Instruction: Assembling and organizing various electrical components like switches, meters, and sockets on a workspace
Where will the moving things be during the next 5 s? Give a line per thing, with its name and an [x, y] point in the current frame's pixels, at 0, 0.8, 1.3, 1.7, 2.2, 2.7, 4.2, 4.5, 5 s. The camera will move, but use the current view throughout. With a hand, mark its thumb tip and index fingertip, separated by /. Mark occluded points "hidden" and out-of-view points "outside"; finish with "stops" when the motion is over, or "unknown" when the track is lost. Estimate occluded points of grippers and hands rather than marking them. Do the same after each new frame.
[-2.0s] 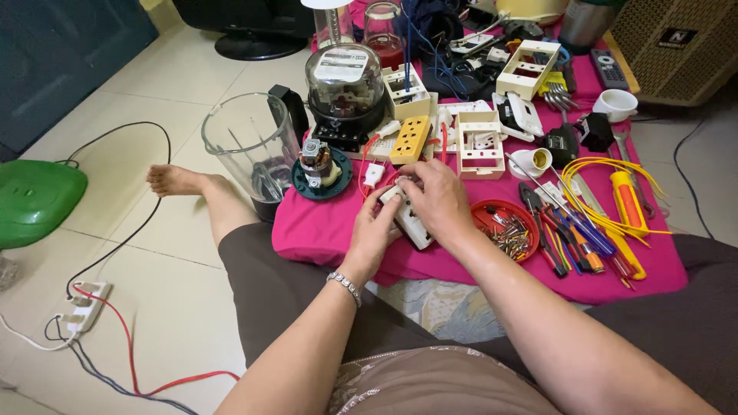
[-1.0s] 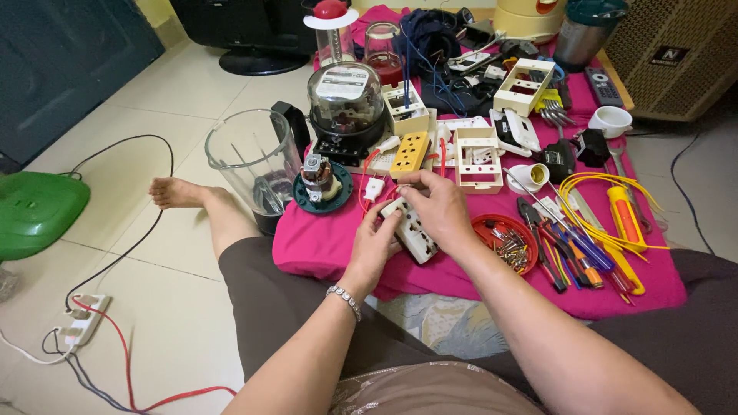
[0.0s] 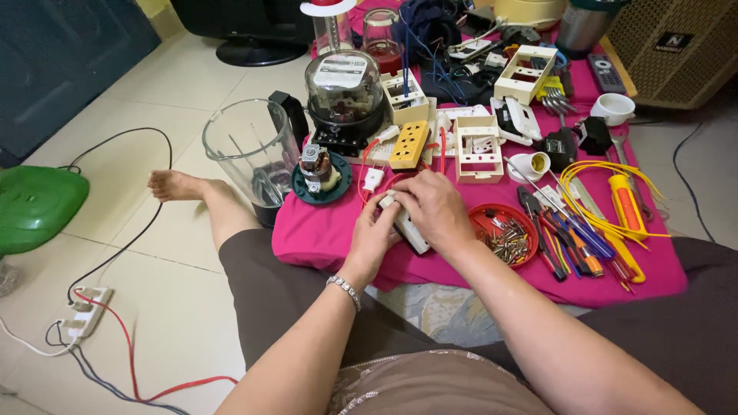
cream multi-outlet socket block: [406, 224] [402, 220] [390, 211] [394, 213] [394, 212] [398, 211] [394, 115] [393, 116] [401, 119]
small whitish cleaning wad: hidden [394, 189] [422, 206] [411, 205] [392, 188] hidden hidden hidden hidden
left hand: [395, 202]/[388, 192] [402, 206]/[389, 195] [382, 203]/[368, 195] [395, 203]/[379, 191] [396, 204]/[382, 194] [402, 205]/[387, 191] [399, 109]/[387, 96] [397, 114]/[386, 102] [407, 128]/[388, 106]
right hand: [395, 196]/[395, 188] [399, 194]/[400, 188] [428, 212]/[426, 206] [418, 211]/[415, 205] [399, 194]/[398, 189] [403, 187]/[401, 186] [501, 155]/[499, 147] [502, 157]/[503, 158] [491, 164]/[496, 169]

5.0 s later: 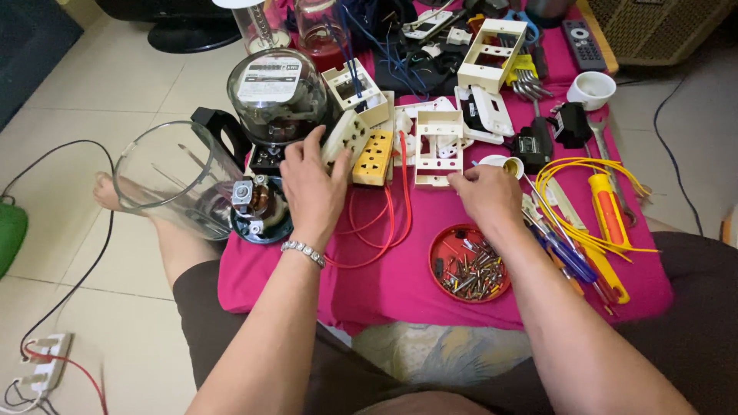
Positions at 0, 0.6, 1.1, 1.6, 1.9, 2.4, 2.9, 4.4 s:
cream multi-outlet socket block: [345, 138] [324, 190] stops
cream open mounting box: [439, 149] [422, 148] [392, 143] [413, 143] [409, 133] [390, 129] [404, 138] [405, 158]
white rectangular switch frame: hidden hidden [432, 139] [459, 104] [442, 119] [442, 84] [421, 81] [464, 130]
left hand: [349, 154]/[323, 129] [415, 206]/[418, 168] [392, 180]/[384, 174] [416, 179]/[408, 172] [416, 171]/[408, 165] [400, 168]/[392, 163] [438, 169]/[410, 154] [408, 207]/[397, 196]
right hand: [454, 181]/[461, 183] [444, 177]/[453, 180] [431, 167]/[430, 175] [474, 137]/[484, 136] [457, 144]/[469, 141] [470, 114]/[478, 113] [459, 115]/[468, 115] [486, 155]/[496, 154]

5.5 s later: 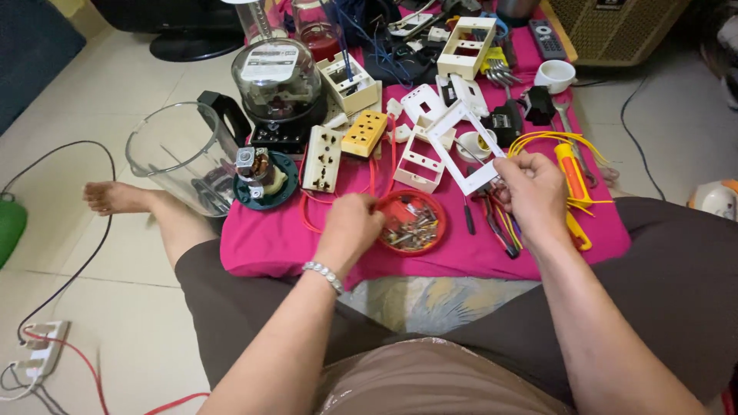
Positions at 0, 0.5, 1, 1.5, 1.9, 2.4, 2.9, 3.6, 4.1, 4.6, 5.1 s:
white rectangular switch frame: [466, 146] [466, 145] [387, 179] [311, 163] [313, 169] [318, 171] [333, 156] [411, 218] [417, 215] [419, 227] [420, 227]
red round dish of screws: [409, 221] [378, 194] [371, 200] stops
yellow multi-outlet socket block: [364, 133] [374, 119] [367, 122] stops
small whitish cleaning wad: hidden hidden hidden hidden hidden hidden hidden [475, 213] [466, 209] [418, 211] [443, 202]
left hand: [377, 216]/[379, 209] [344, 196]/[341, 188] [376, 171]/[382, 171] [299, 167]/[305, 163] [303, 172]/[308, 168] [307, 172]/[313, 169] [319, 159]/[325, 155] [387, 219]/[374, 198] [384, 218]/[386, 205] [418, 252]/[380, 199] [411, 254]/[378, 202]
right hand: [498, 161]/[504, 165] [505, 163]/[512, 166] [440, 186]/[441, 187] [417, 227]/[422, 231] [432, 217]/[444, 212] [410, 205]/[416, 212] [404, 215]/[404, 222] [481, 218]/[474, 198] [470, 213]/[471, 199] [423, 214]/[424, 203] [447, 209]/[450, 202]

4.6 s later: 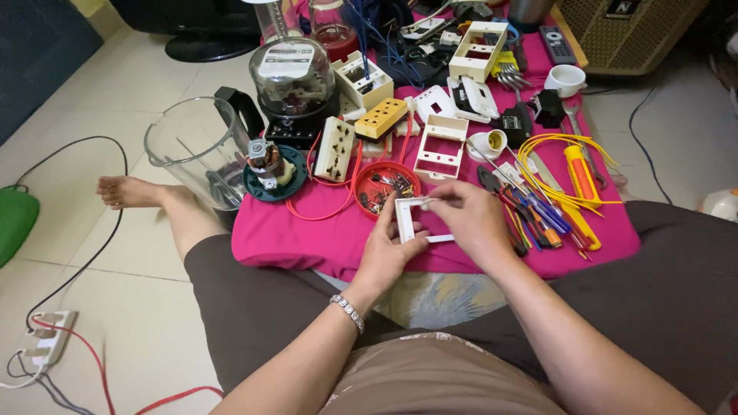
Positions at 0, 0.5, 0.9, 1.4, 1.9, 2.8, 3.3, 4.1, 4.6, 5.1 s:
small whitish cleaning wad: [426, 204] [450, 197] [456, 198] [463, 199] [458, 211] [462, 212] hidden hidden [467, 208] [472, 224]
right hand: [431, 207]/[432, 197] [454, 203]/[456, 196] [426, 209]/[423, 204] [467, 204]/[466, 193] [462, 219]/[463, 215] [468, 213]/[467, 213] [466, 215]/[470, 207] [476, 218]/[479, 211] [469, 220]/[468, 210] [476, 232]/[476, 226]

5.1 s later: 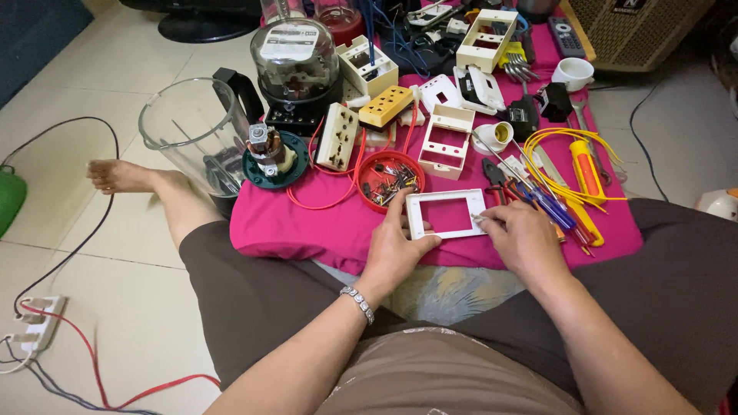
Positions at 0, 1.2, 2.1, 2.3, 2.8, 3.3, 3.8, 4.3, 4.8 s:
small whitish cleaning wad: [480, 219] hidden [450, 232] [469, 225] [450, 228] [449, 232] [448, 233] [419, 237] [420, 207]
right hand: [484, 227]/[484, 221] [480, 220]/[478, 209] [455, 239]/[451, 233] [473, 233]/[472, 229] [457, 234]/[454, 229] [455, 237]/[454, 232] [453, 235]/[452, 233] [427, 239]/[425, 235] [424, 216]/[419, 209]

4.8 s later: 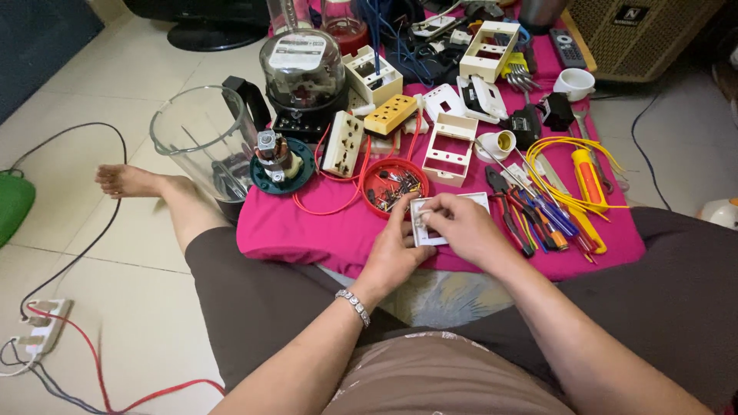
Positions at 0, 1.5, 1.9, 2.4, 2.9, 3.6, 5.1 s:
right hand: [427, 222]/[422, 215] [423, 230]/[422, 224] [421, 227]/[418, 218] [426, 230]/[423, 219] [424, 230]/[416, 219] [424, 227]/[421, 221] [425, 241]/[428, 235]

